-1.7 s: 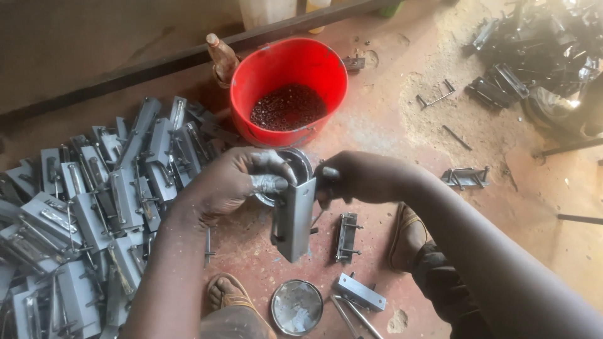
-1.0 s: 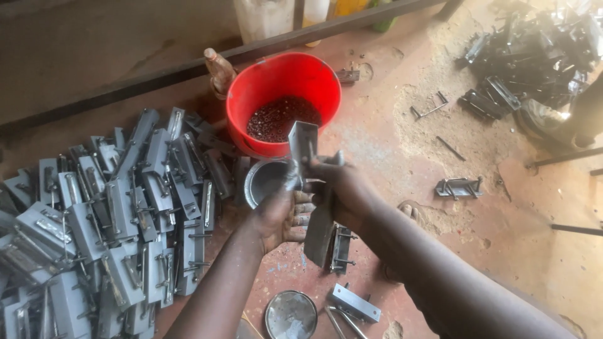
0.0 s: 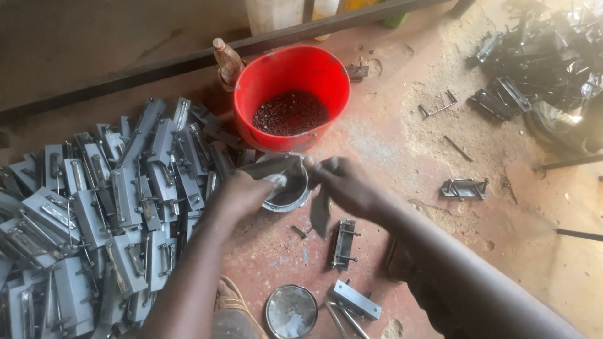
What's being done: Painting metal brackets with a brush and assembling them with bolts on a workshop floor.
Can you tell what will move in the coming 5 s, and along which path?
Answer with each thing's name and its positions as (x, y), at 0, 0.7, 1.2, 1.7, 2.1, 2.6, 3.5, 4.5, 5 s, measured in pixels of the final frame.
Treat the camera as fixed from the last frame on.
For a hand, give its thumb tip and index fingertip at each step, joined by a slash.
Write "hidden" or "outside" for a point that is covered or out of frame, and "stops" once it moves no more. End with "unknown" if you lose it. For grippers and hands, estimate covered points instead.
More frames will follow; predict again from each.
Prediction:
grey painted angle bracket: (273, 171) (256, 187) (257, 178) (239, 126) (217, 120) (217, 121) (328, 188) (274, 160) (246, 123)
paint brush: (323, 202) (304, 176) (306, 174) (370, 105) (343, 137) (336, 138) (365, 105) (351, 214) (340, 211)
metal U-bolt: (303, 231) (303, 231) (303, 231) (303, 231) (303, 231) (303, 231) (303, 231) (303, 231) (307, 200)
left hand: (269, 189)/(262, 200) (262, 198)/(239, 205) (263, 194)/(242, 204) (265, 161)/(215, 117) (265, 151)/(186, 97) (257, 150)/(182, 96) (315, 224)/(311, 177) (274, 168)/(263, 170) (260, 144)/(264, 154)
right hand: (313, 168)/(308, 188) (297, 175)/(300, 175) (303, 173)/(306, 167) (387, 84)/(385, 111) (353, 118)/(361, 131) (344, 121)/(348, 134) (375, 89)/(372, 104) (315, 223)/(321, 216) (307, 219)/(311, 216)

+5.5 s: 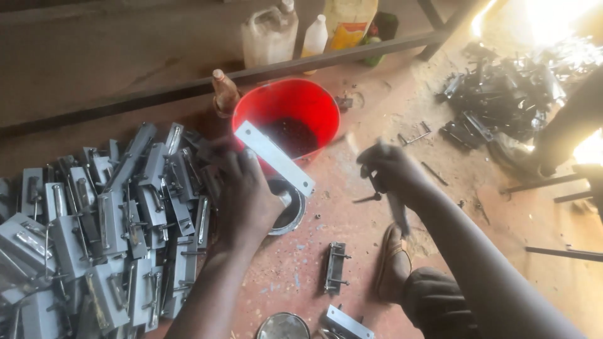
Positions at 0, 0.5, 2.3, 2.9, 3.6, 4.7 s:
grey painted angle bracket: (274, 158) (294, 167) (186, 212) stops
paint brush: (396, 200) (372, 198) (353, 280) (259, 262) (351, 318) (349, 205)
metal U-bolt: (367, 179) (353, 159) hidden hidden hidden hidden
unpainted metal bracket with bolts: (334, 267) (334, 267) (334, 267) (334, 267) (333, 267) (311, 194)
left hand: (286, 194)/(248, 153) (301, 202)/(280, 164) (298, 214)/(287, 200) (321, 202)/(317, 195) (308, 213)/(294, 196) (298, 148)/(313, 168)
right hand: (366, 163)/(361, 162) (345, 154)/(342, 164) (299, 237)/(304, 236) (223, 225)/(229, 220) (321, 270)/(341, 275) (334, 210)/(324, 197)

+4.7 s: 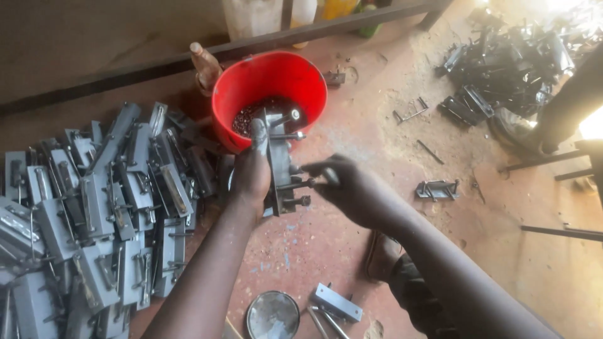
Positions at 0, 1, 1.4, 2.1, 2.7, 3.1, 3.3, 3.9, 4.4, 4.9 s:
paint brush: (332, 179) (337, 204) (338, 207) (333, 205) (336, 214) (328, 210) (303, 177) hidden hidden (330, 222)
unpainted metal bracket with bolts: (277, 165) (233, 142) (247, 138) (245, 139) (248, 138) (244, 141) (235, 150) (233, 147) (229, 145) (228, 143)
left hand: (273, 118)/(294, 140) (210, 109)/(204, 122) (218, 108)/(212, 118) (217, 107)/(213, 110) (217, 104)/(214, 105) (217, 105)/(214, 111) (215, 108)/(220, 117) (218, 123)/(231, 136) (223, 126)/(223, 133) (222, 122)/(224, 126)
right hand: (315, 184)/(306, 171) (287, 164)/(287, 159) (295, 169)/(290, 173) (288, 164)/(285, 166) (286, 158)/(281, 164) (291, 156)/(290, 166) (273, 175)/(287, 182) (280, 186)/(272, 178) (288, 186)/(274, 182) (277, 189)/(276, 179)

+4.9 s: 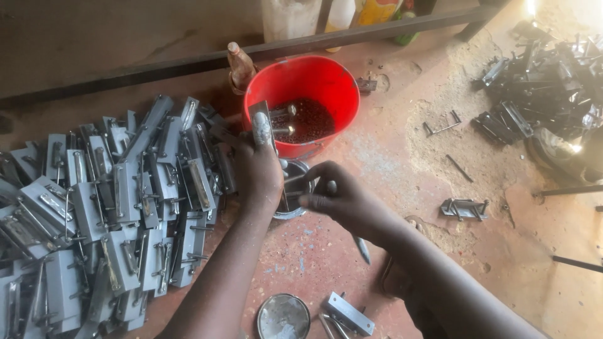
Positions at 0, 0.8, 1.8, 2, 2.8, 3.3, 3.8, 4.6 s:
paint brush: (356, 235) (344, 245) (336, 243) (334, 246) (346, 206) (370, 195) (379, 200) (367, 189)
unpainted metal bracket with bolts: (269, 151) (275, 152) (277, 154) (275, 151) (290, 165) (285, 161) (289, 166) (289, 166)
left hand: (258, 126)/(258, 129) (267, 122)/(268, 132) (277, 122)/(277, 133) (269, 122)/(270, 131) (289, 126)/(300, 157) (285, 121)/(302, 156) (284, 122)/(302, 163) (290, 122)/(306, 160)
right hand: (304, 197)/(303, 185) (305, 186)/(304, 198) (300, 202)/(298, 198) (304, 191)/(302, 198) (326, 136)/(317, 149) (349, 154)/(330, 138) (361, 147)/(335, 128) (355, 147)/(338, 117)

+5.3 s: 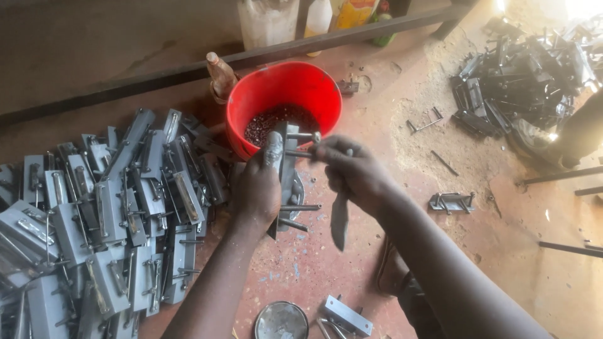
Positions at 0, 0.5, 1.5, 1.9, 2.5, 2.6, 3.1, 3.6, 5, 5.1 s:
paint brush: (341, 207) (348, 217) (345, 216) (337, 224) (342, 231) (339, 224) (340, 220) (357, 208) (349, 215) (348, 211)
left hand: (281, 133)/(297, 167) (279, 135)/(296, 164) (275, 139)/(290, 160) (276, 141)/(286, 162) (279, 139)/(292, 165) (279, 139)/(294, 165) (280, 137)/(295, 164) (290, 142)/(281, 163) (298, 149)/(281, 166) (297, 148)/(281, 166)

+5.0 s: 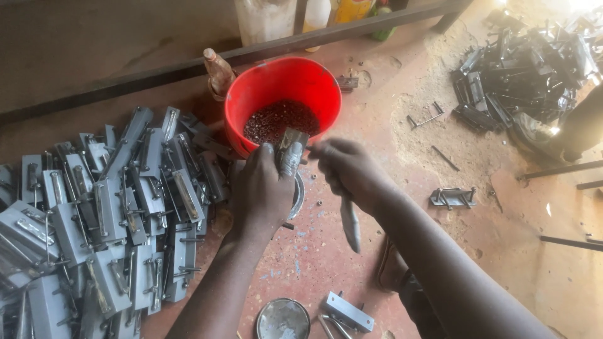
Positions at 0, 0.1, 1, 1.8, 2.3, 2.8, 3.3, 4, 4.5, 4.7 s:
paint brush: (349, 212) (347, 208) (341, 215) (332, 213) (326, 219) (328, 229) (326, 199) (329, 214) hidden hidden
unpainted metal bracket with bolts: (290, 171) (290, 170) (291, 172) (291, 174) (289, 173) (281, 172) (257, 170) (251, 166) (293, 170) (268, 166)
metal U-bolt with flat bar: hidden hidden hidden hidden hidden hidden hidden (306, 162) (309, 172) (294, 163)
left hand: (296, 145)/(279, 163) (295, 144)/(279, 162) (295, 148)/(277, 164) (297, 153)/(280, 166) (293, 151)/(276, 165) (285, 142)/(271, 159) (271, 137)/(259, 154) (244, 144)/(240, 141) (288, 160)/(281, 157) (265, 156)/(267, 151)
right hand: (316, 146)/(312, 156) (313, 151)/(313, 149) (319, 143)/(313, 154) (317, 152)/(316, 153) (319, 145)/(310, 159) (312, 178)/(309, 178) (322, 145)/(322, 127) (301, 163)/(299, 159) (297, 185)/(306, 176) (293, 196)/(299, 193)

